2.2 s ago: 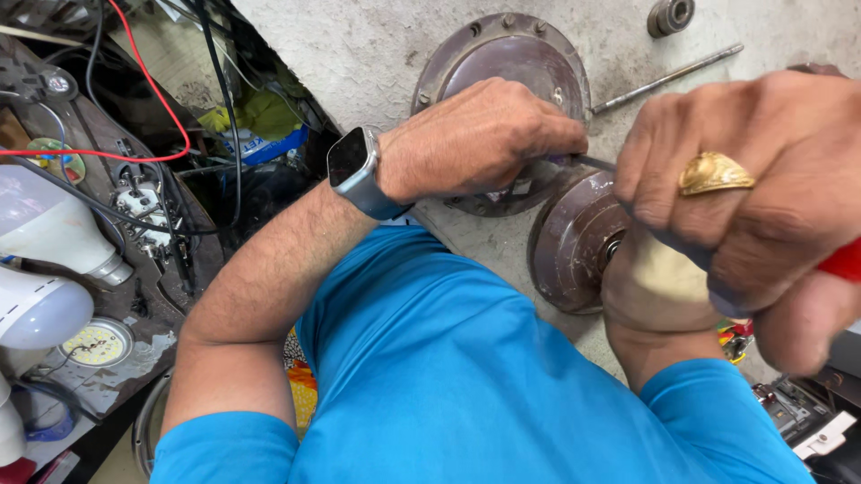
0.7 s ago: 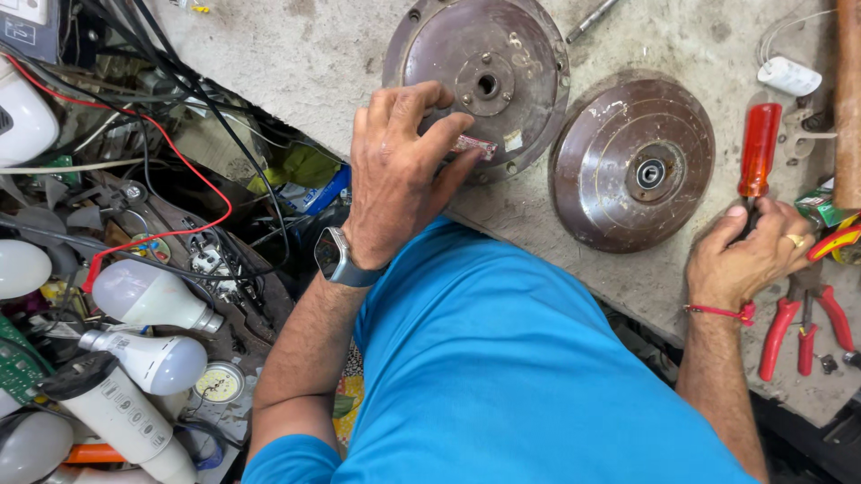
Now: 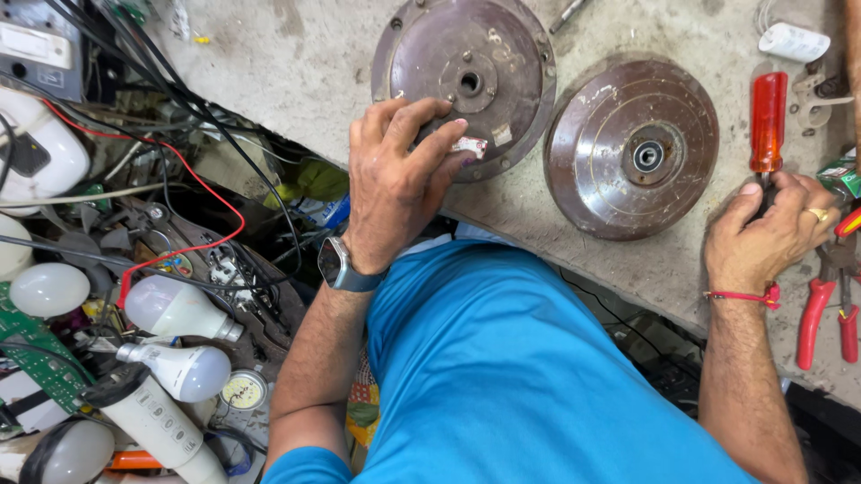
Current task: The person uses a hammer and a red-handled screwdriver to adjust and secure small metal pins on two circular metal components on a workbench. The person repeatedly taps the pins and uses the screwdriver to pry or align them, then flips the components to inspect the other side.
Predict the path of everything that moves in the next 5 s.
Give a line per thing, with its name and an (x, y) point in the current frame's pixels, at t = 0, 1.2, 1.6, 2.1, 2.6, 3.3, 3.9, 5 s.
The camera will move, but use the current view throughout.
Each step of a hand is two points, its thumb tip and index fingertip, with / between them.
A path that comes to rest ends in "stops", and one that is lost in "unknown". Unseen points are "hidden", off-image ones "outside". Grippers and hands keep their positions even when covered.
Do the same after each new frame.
red-handled screwdriver: (764, 176) (745, 161) (763, 163) stops
large rimmed brown fan housing: (464, 83) (500, 64) (458, 66) (458, 72) (477, 83) (453, 164) (529, 130) (467, 75)
left hand: (469, 160)/(460, 126) (494, 146)/(450, 26) (359, 50)/(419, 13) (389, 40)/(403, 19) (481, 137)/(474, 84) (445, 187)/(482, 193) (496, 156)/(543, 152) (452, 91)/outside
right hand: (751, 210)/(765, 196) (737, 188)/(769, 179) (735, 178)/(776, 161) (489, 10)/(481, 0) (507, 35)/(518, 29) (480, 231)/(425, 112) (571, 241)/(505, 47) outside/(723, 43)

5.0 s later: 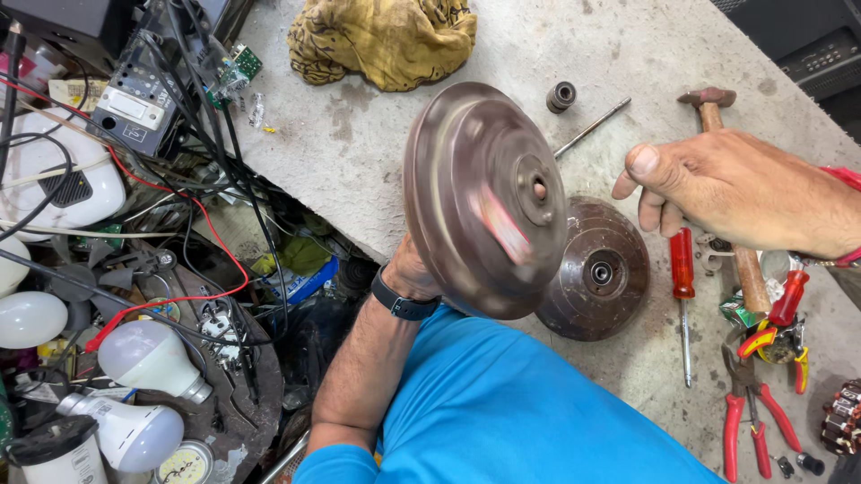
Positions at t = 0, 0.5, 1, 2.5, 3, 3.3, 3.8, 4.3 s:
large rimmed brown fan housing: (487, 202) (478, 197) (489, 191) (466, 113) stops
wooden-handled hammer: (737, 242) (737, 242) (737, 242) (737, 242) (737, 242) (737, 242) (791, 250) (821, 234)
left hand: (480, 212)/(520, 147) (450, 208)/(481, 146) (482, 237)/(495, 130) (444, 216)/(439, 195) (503, 233)/(519, 195) (476, 210)/(477, 174) (530, 289)/(518, 242) (522, 256)/(512, 239)
right hand: (639, 164)/(649, 210) (615, 150)/(608, 156) (480, 282)/(471, 141) (668, 197)/(672, 197) (614, 312)/(633, 307) (593, 314)/(625, 312) (727, 294)/(787, 282) (756, 244)/(782, 225)

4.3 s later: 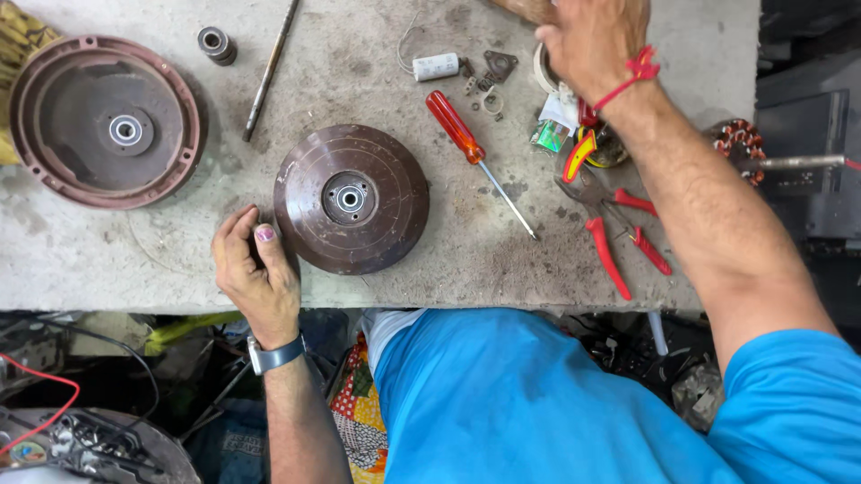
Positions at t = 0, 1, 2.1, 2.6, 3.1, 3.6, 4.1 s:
white cylindrical capacitor: (436, 67) (436, 67) (436, 67) (436, 67) (436, 67) (459, 30) (463, 42)
small dark metal bearing plate: (499, 66) (350, 195) stops
left hand: (264, 224)/(256, 212) (263, 218)/(252, 210) (368, 226)/(348, 208) (366, 230)/(351, 215) (355, 233)/(327, 213) (343, 219)/(319, 201) (453, 75)/(452, 72)
right hand: (526, 48)/(533, 12) (369, 203)/(358, 200) (374, 210)/(357, 189) (387, 187)/(376, 153) (496, 57)/(491, 43) (477, 44)/(494, 31) (512, 98)/(527, 69)

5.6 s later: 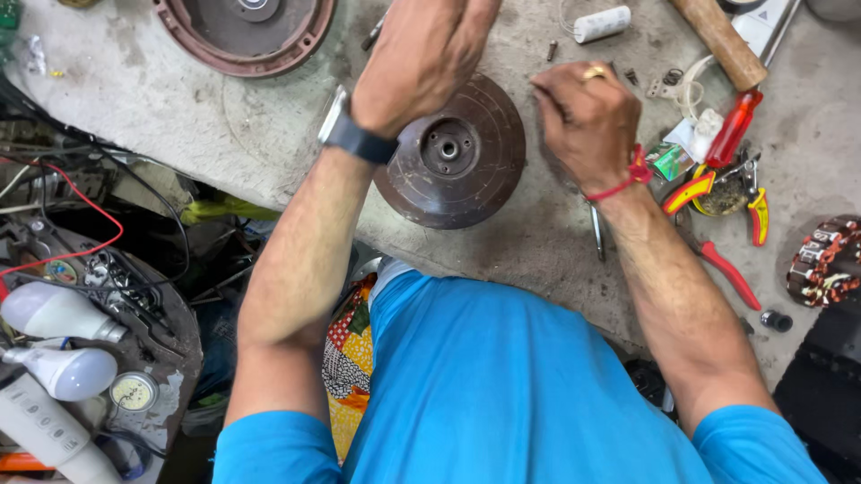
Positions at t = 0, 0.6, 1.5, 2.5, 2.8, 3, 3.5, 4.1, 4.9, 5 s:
small metal screw: hidden (478, 143) (473, 146) hidden hidden hidden (451, 198) (453, 137) stops
right hand: (539, 89)/(537, 81) (489, 141)/(494, 121) (485, 145)/(481, 133) (487, 147)/(494, 145) (484, 141)/(510, 140) (482, 139)/(514, 141) (468, 208)/(462, 190) (460, 135)/(460, 128) (452, 143)/(474, 132) (456, 138)/(480, 125)

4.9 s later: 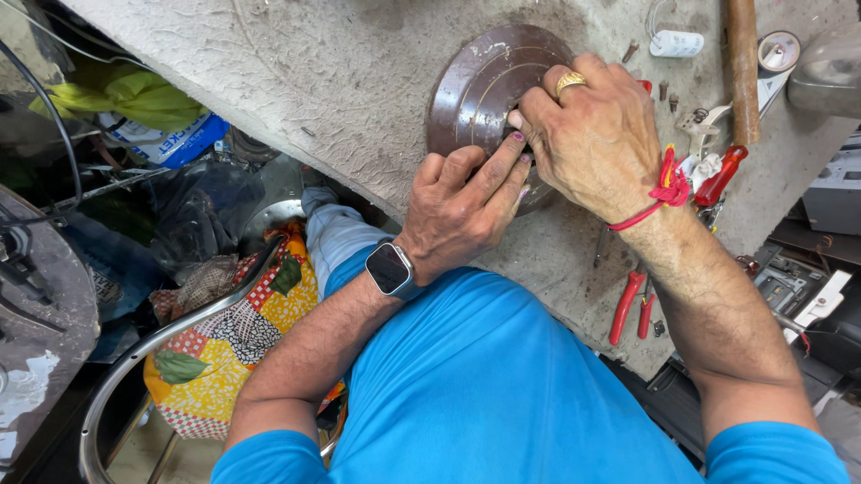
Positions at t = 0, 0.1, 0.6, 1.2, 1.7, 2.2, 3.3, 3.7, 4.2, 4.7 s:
right hand: (516, 121)/(544, 117) (525, 117)/(553, 111) (534, 120)/(535, 111) (525, 119)/(537, 117) (531, 109)/(549, 106) (525, 116)/(534, 109) (527, 120)/(535, 111) (525, 114)/(544, 116) (541, 117)/(541, 107) (534, 119)/(538, 112)

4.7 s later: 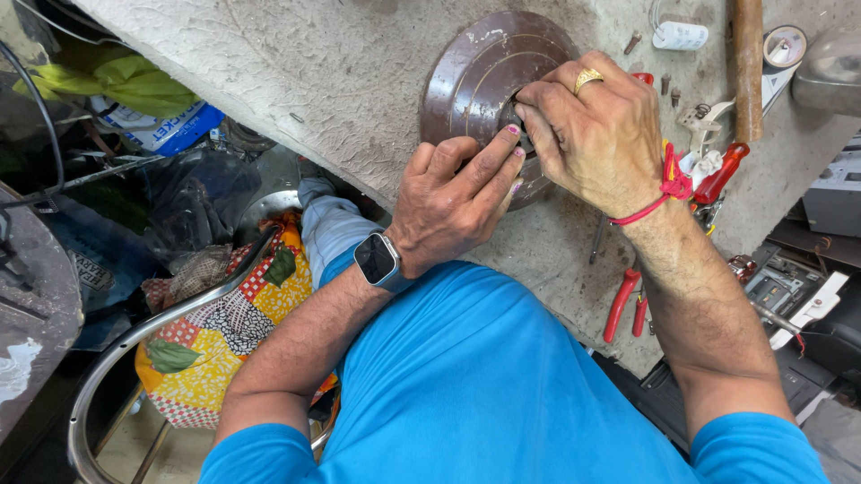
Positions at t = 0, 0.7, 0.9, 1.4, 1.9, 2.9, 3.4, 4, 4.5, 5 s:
small metal screw: (515, 101) (515, 101) (514, 101) (512, 99) (524, 109) (547, 129) (520, 143) stops
left hand: (506, 181)/(519, 150) (507, 180)/(518, 152) (506, 181)/(518, 151) (506, 176)/(514, 151) (485, 172)/(493, 159) (472, 152)/(472, 139) stops
right hand: (531, 109)/(535, 102) (529, 110)/(535, 107) (525, 105)/(535, 106) (532, 109)/(529, 95) (515, 110)/(534, 101) (575, 133)/(568, 118) (533, 147)/(539, 129) (534, 158)/(528, 139) (525, 148)/(547, 131) (531, 152)/(524, 138)

